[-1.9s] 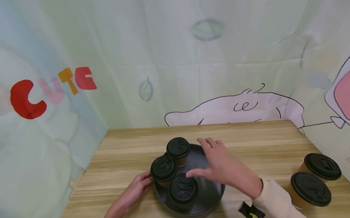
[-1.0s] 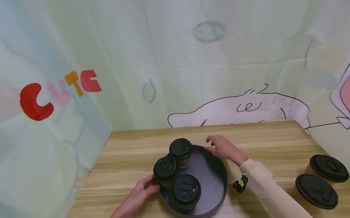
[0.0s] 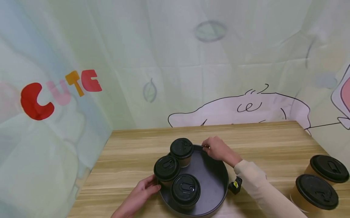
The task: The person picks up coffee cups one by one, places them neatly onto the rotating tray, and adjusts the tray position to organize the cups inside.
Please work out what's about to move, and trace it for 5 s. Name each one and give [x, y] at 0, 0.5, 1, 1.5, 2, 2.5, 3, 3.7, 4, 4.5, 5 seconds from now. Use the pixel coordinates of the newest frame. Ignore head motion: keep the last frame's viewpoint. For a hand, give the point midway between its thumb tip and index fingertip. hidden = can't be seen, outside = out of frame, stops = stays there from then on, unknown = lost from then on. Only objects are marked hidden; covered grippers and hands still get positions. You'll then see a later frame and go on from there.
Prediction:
left hand: [154, 177] [154, 175] [154, 174] [154, 173] [154, 172] stops
right hand: [196, 148] [199, 150] [203, 152] [206, 155] [210, 159] [213, 163] [216, 168] [216, 173] [215, 172] [217, 162] [233, 167]

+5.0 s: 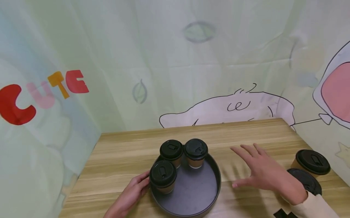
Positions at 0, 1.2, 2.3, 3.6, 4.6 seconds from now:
brown coffee cup with black lid: [301, 184] [301, 184] [298, 186] [298, 187] [279, 172]
right hand: [224, 165] [269, 178] [277, 188] [275, 188] [258, 174]

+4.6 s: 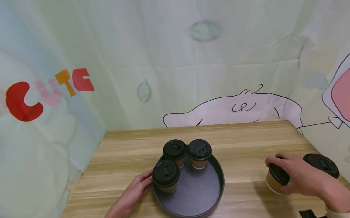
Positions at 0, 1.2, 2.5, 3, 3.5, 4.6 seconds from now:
brown coffee cup with black lid: [285, 176] [236, 169] [192, 191] [188, 193] stops
right hand: [262, 177] [220, 175] [180, 192] [176, 194] [174, 194] [170, 196]

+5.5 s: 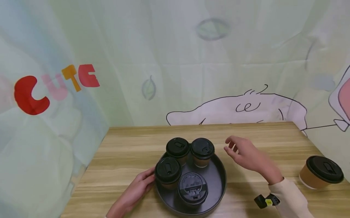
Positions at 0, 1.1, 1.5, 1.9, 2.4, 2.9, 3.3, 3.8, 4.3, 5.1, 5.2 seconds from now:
right hand: [217, 146] [204, 153] [205, 153] [206, 155] [208, 158] [210, 161] [212, 165] [226, 159] [265, 139] [297, 153] [298, 154]

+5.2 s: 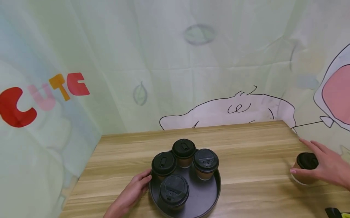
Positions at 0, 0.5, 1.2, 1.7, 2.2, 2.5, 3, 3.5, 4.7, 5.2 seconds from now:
brown coffee cup with black lid: [309, 168] [309, 168] [308, 168] [303, 168] [291, 163] [280, 159] [253, 161] [229, 173] [203, 191] [203, 193]
right hand: [289, 152] [290, 156] [290, 161] [286, 161] [275, 158] [261, 155] [236, 158] [212, 172] [189, 196] [188, 198]

